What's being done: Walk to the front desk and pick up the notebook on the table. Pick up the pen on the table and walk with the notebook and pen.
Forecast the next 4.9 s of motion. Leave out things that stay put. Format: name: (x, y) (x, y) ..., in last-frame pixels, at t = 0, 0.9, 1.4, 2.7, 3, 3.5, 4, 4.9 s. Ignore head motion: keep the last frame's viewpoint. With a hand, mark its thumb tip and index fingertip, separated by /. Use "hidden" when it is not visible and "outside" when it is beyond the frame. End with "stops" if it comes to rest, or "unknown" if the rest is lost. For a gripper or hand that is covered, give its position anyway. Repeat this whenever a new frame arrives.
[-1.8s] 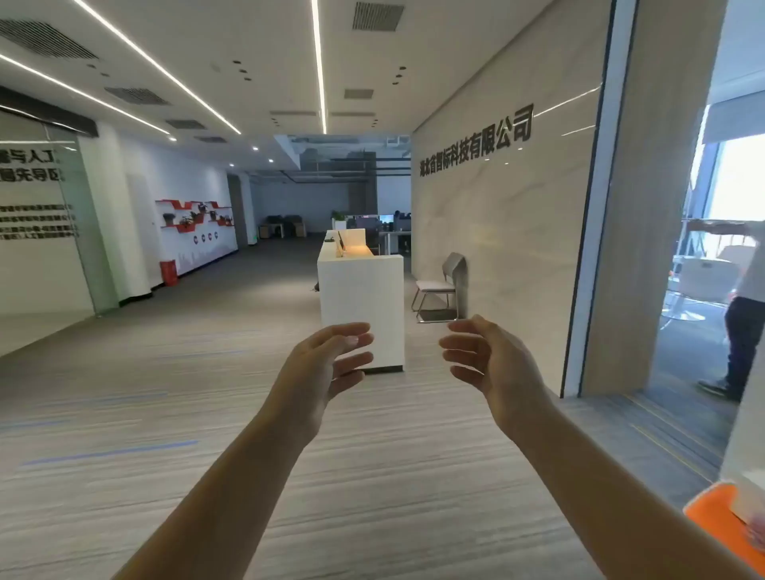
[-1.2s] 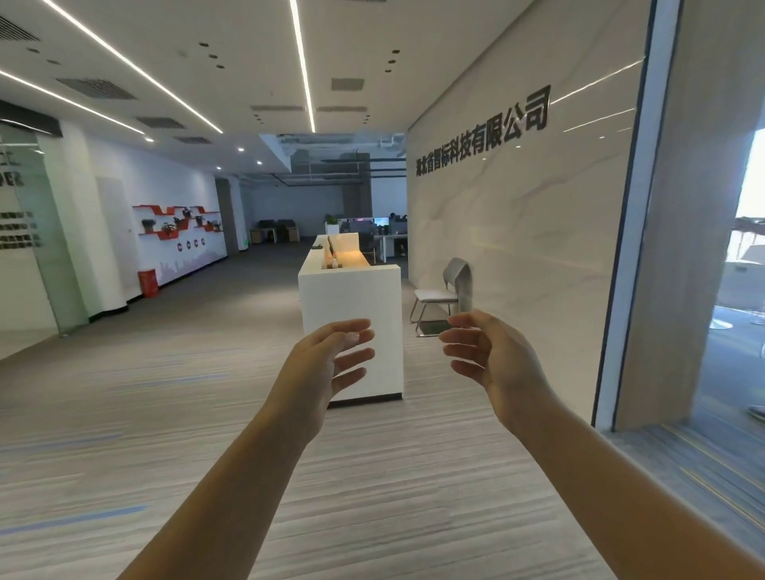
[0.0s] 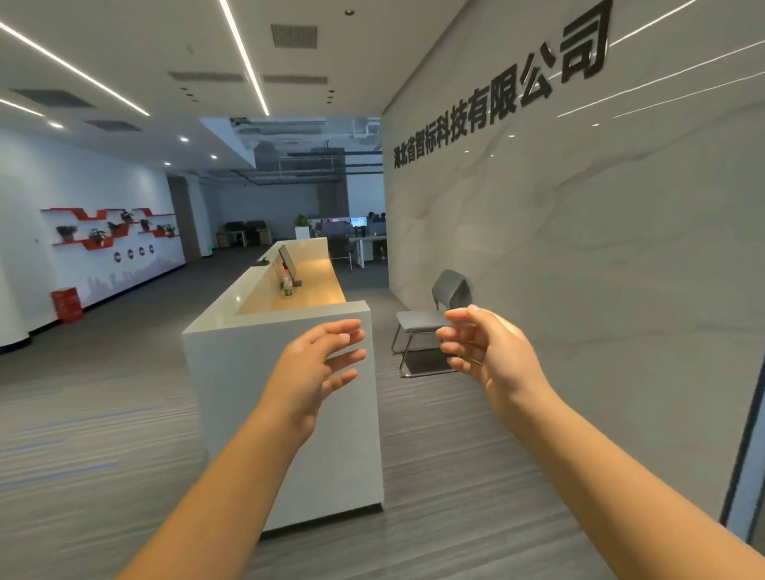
yellow spiral notebook: hidden (306, 314) (306, 314) (306, 314) (306, 314) (307, 314) (305, 318) (314, 278)
left hand: (341, 333)/(362, 322) (407, 241)/(410, 238) (395, 234)/(398, 232) (323, 246)/(324, 243) (307, 260)/(307, 258) (301, 304)/(299, 310) (299, 311)/(297, 314) (317, 268)/(315, 268)
right hand: (467, 309)/(446, 316) (443, 233)/(436, 236) (418, 228)/(412, 231) (331, 242)/(329, 245) (310, 255)/(311, 256) (301, 302)/(303, 302) (301, 306)/(302, 305) (307, 267)/(304, 267)

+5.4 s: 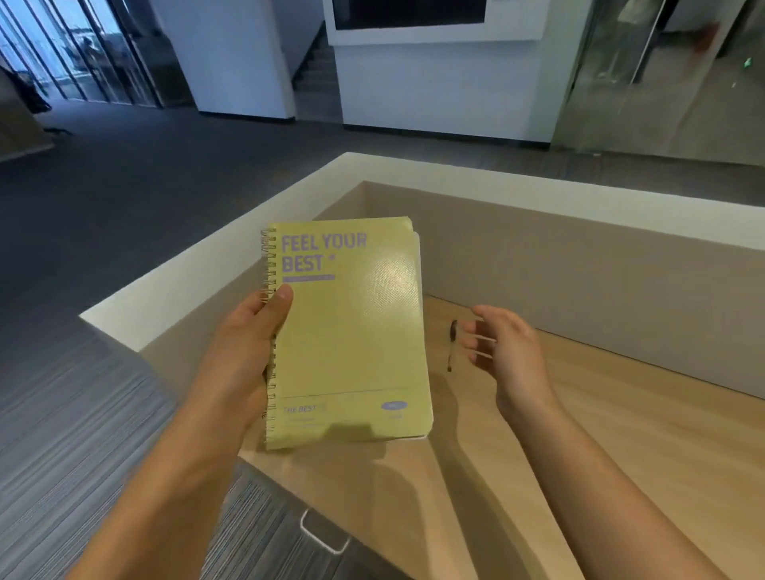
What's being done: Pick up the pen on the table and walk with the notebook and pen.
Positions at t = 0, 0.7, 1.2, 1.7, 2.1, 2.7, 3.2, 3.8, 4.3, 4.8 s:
yellow spiral notebook: (348, 332) (377, 283) (390, 279) (302, 204) outside outside outside (74, 72) (220, 62) (322, 65)
black and clear pen: (452, 344) (452, 344) (458, 313) (364, 163) outside outside outside (82, 55) (217, 42) (312, 49)
left hand: (290, 288)/(314, 282) (349, 243)/(360, 243) (363, 244)/(371, 244) (246, 168)/(258, 162) outside outside outside (53, 55)/(57, 40) (219, 46)/(228, 33) (327, 47)/(338, 34)
right hand: (486, 315)/(471, 309) (458, 330)/(465, 330) (457, 305)/(453, 300) (333, 168)/(338, 133) outside outside outside (79, 58)/(64, 44) (220, 48)/(208, 34) (315, 52)/(312, 40)

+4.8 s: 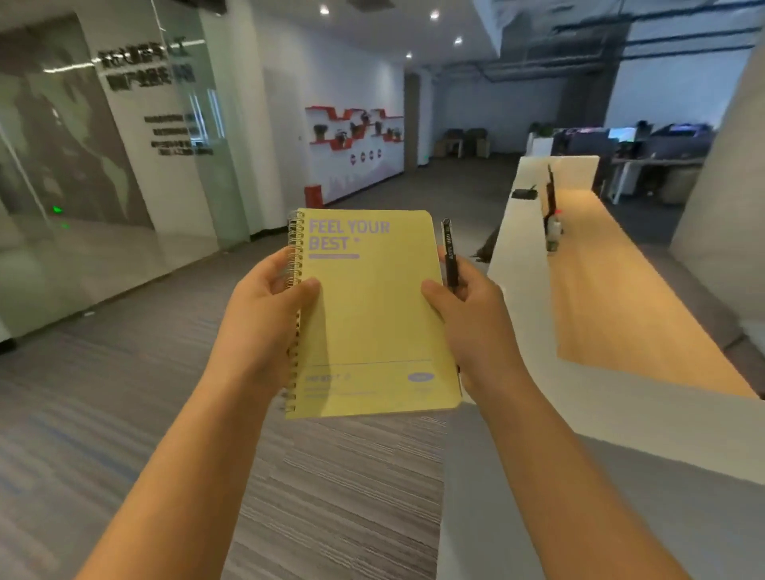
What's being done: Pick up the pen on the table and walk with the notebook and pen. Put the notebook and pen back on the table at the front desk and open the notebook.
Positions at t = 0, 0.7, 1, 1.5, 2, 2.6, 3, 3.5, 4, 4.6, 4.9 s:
yellow spiral notebook: (372, 312) (490, 280) (515, 292) (493, 341) (507, 365) (502, 355) (502, 354) (503, 354) (492, 344) (504, 344) (504, 345)
black and clear pen: (452, 269) (552, 269) (579, 291) (543, 359) (562, 377) (701, 413) (662, 383) (613, 346) stops
left hand: (312, 281)/(310, 244) (471, 250)/(485, 234) (501, 261)/(518, 251) (498, 317)/(507, 313) (512, 330)/(533, 323) (493, 385)/(504, 392) (517, 380)/(547, 368) (518, 371)/(541, 362) (526, 321)/(560, 322) (484, 285)/(502, 287) (482, 290)/(504, 296)
right hand: (426, 279)/(416, 259) (534, 281)/(525, 261) (556, 300)/(552, 286) (522, 351)/(543, 355) (534, 369)/(550, 381) (681, 422)/(700, 434) (662, 353)/(699, 363) (575, 315)/(589, 311) (560, 307)/(575, 303) (567, 312)/(583, 310) (595, 336)/(609, 338)

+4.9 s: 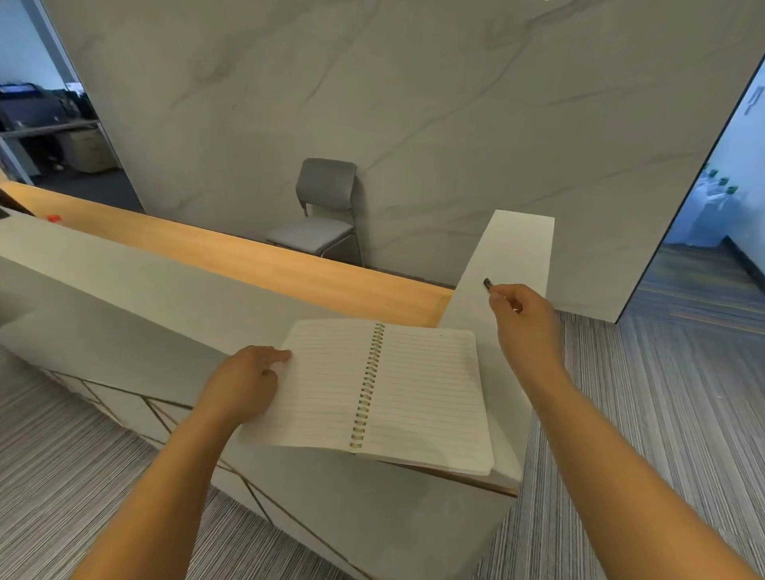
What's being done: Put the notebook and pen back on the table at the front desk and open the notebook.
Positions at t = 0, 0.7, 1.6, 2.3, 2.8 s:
yellow spiral notebook: (371, 387) (370, 389) (370, 387) (374, 371) (374, 371)
black and clear pen: (489, 286) (494, 301) (495, 369) stops
left hand: (265, 368)/(288, 347) (272, 355)/(275, 337) (275, 377)/(273, 355) (284, 346)/(292, 346) (288, 347)/(297, 345)
right hand: (499, 292)/(489, 286) (509, 321)/(503, 327) (446, 402)/(446, 392) (429, 424)/(440, 439) (431, 404)/(439, 414)

